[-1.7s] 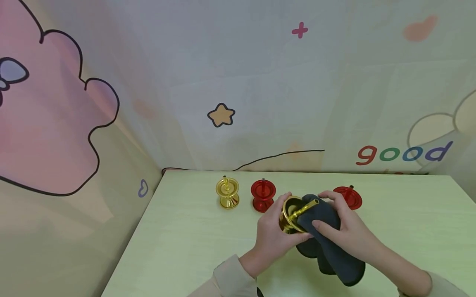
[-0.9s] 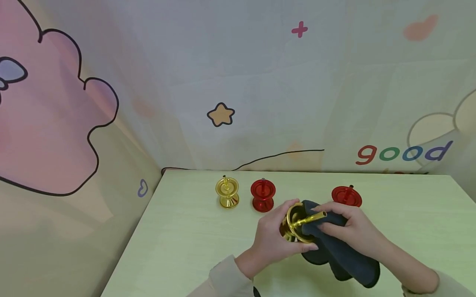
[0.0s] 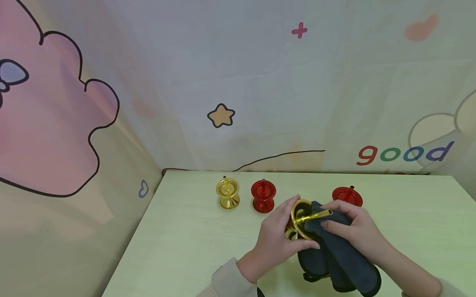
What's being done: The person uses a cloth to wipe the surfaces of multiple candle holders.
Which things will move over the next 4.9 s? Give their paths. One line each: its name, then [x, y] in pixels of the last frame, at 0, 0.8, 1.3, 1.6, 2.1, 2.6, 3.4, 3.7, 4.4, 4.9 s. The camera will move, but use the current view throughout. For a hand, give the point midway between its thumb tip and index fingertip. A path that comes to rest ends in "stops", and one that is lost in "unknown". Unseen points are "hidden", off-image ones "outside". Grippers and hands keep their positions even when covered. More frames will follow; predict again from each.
gold candle holder: [300, 221] [299, 218] [297, 219] [296, 230] [297, 218] [293, 240] [298, 223] [295, 222] [289, 214] [294, 210]
dark gray cloth: [337, 249] [333, 247] [330, 249] [335, 252] [327, 249] [334, 257] [327, 252] [328, 251] [335, 219] [321, 240]
left hand: [307, 218] [300, 211] [305, 216] [303, 220] [301, 214] [300, 227] [301, 218] [298, 217] [287, 202] [291, 197]
right hand: [317, 211] [315, 209] [313, 212] [315, 217] [314, 212] [311, 224] [314, 212] [316, 212] [334, 199] [309, 214]

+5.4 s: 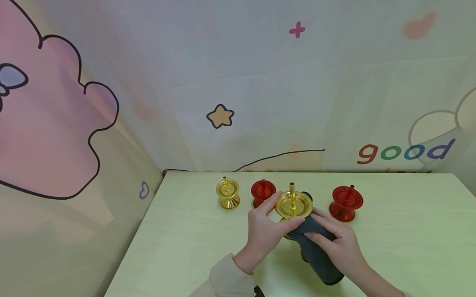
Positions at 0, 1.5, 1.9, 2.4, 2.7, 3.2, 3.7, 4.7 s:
gold candle holder: [294, 212] [305, 231] [305, 221] [305, 232] [306, 232] [300, 218] [304, 228] [306, 225]
dark gray cloth: [319, 244] [334, 254] [332, 249] [334, 253] [335, 254] [328, 248] [330, 251] [332, 252]
left hand: [291, 200] [297, 207] [296, 207] [300, 214] [297, 209] [295, 203] [302, 208] [302, 206]
right hand: [304, 216] [321, 221] [318, 215] [321, 219] [322, 219] [315, 216] [320, 217] [322, 217]

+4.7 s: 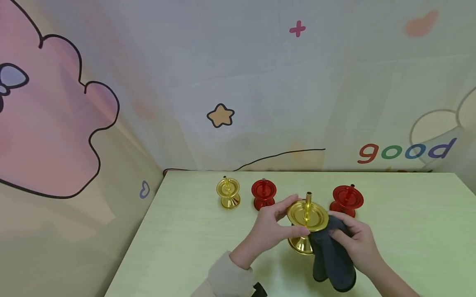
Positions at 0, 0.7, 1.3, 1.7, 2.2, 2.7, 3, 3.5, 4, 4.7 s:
gold candle holder: [306, 224] [306, 219] [308, 231] [308, 227] [301, 200] [303, 194] [302, 194] [299, 197] stops
dark gray cloth: [332, 252] [333, 249] [338, 254] [345, 250] [365, 244] [376, 246] [379, 247] [380, 248] [386, 249] [392, 249]
left hand: [302, 205] [300, 203] [305, 211] [303, 208] [298, 189] [301, 184] [300, 184] [297, 189] [293, 193] [325, 208]
right hand: [322, 216] [321, 214] [326, 219] [335, 217] [363, 215] [373, 216] [376, 216] [376, 219] [384, 220] [391, 219]

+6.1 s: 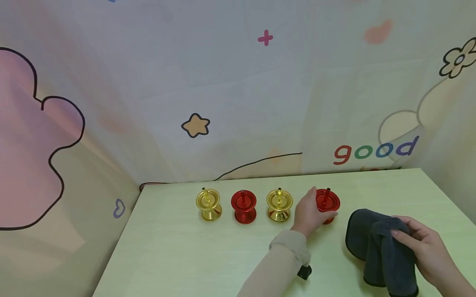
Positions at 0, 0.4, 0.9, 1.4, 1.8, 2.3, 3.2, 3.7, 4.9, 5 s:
red candle holder: [326, 205] [327, 213] [327, 222] [325, 225] [324, 227] [322, 231] [309, 229] [308, 228] [304, 234] [305, 232]
dark gray cloth: [383, 249] [385, 246] [374, 231] [355, 235] [361, 246] [355, 248] [351, 236] [352, 239] [355, 250] [356, 249]
left hand: [323, 195] [324, 205] [325, 215] [328, 214] [330, 220] [328, 220] [316, 221] [315, 222] [316, 229] [317, 226]
right hand: [382, 220] [381, 216] [366, 204] [342, 205] [342, 209] [343, 212] [321, 219] [317, 223] [314, 230] [310, 224]

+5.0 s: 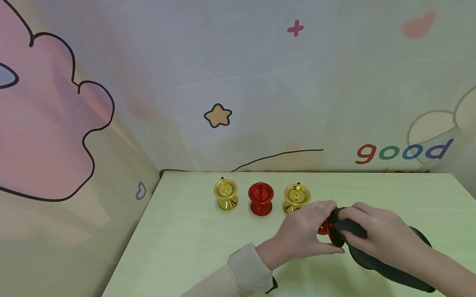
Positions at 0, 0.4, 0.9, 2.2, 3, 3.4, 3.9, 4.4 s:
red candle holder: [328, 227] [333, 227] [328, 229] [332, 228] [327, 227] [322, 227] [317, 235] [315, 231]
dark gray cloth: [379, 249] [384, 252] [379, 252] [377, 252] [371, 248] [365, 245] [363, 245] [357, 240]
left hand: [337, 223] [337, 222] [336, 223] [337, 224] [334, 223] [334, 223] [328, 223] [326, 223]
right hand: [331, 221] [338, 221] [336, 219] [340, 218] [335, 219] [330, 218] [326, 225] [320, 222]

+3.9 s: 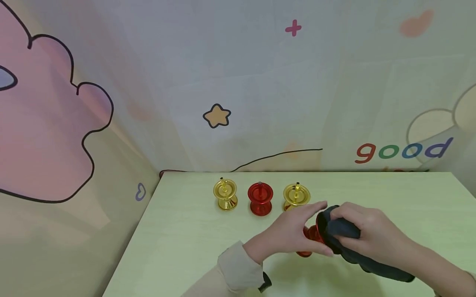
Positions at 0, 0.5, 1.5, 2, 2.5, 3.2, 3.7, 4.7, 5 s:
red candle holder: [316, 235] [314, 231] [309, 224] [304, 219] [302, 220] [312, 227] [310, 221] [307, 220] [310, 238]
dark gray cloth: [361, 245] [356, 239] [354, 243] [340, 245] [337, 249] [349, 248] [342, 249] [340, 248] [353, 254]
left hand: [327, 222] [325, 223] [317, 217] [310, 211] [309, 212] [314, 216] [315, 216] [311, 216] [312, 221]
right hand: [325, 224] [319, 222] [321, 201] [322, 205] [318, 212] [328, 208] [324, 209] [323, 207] [325, 215]

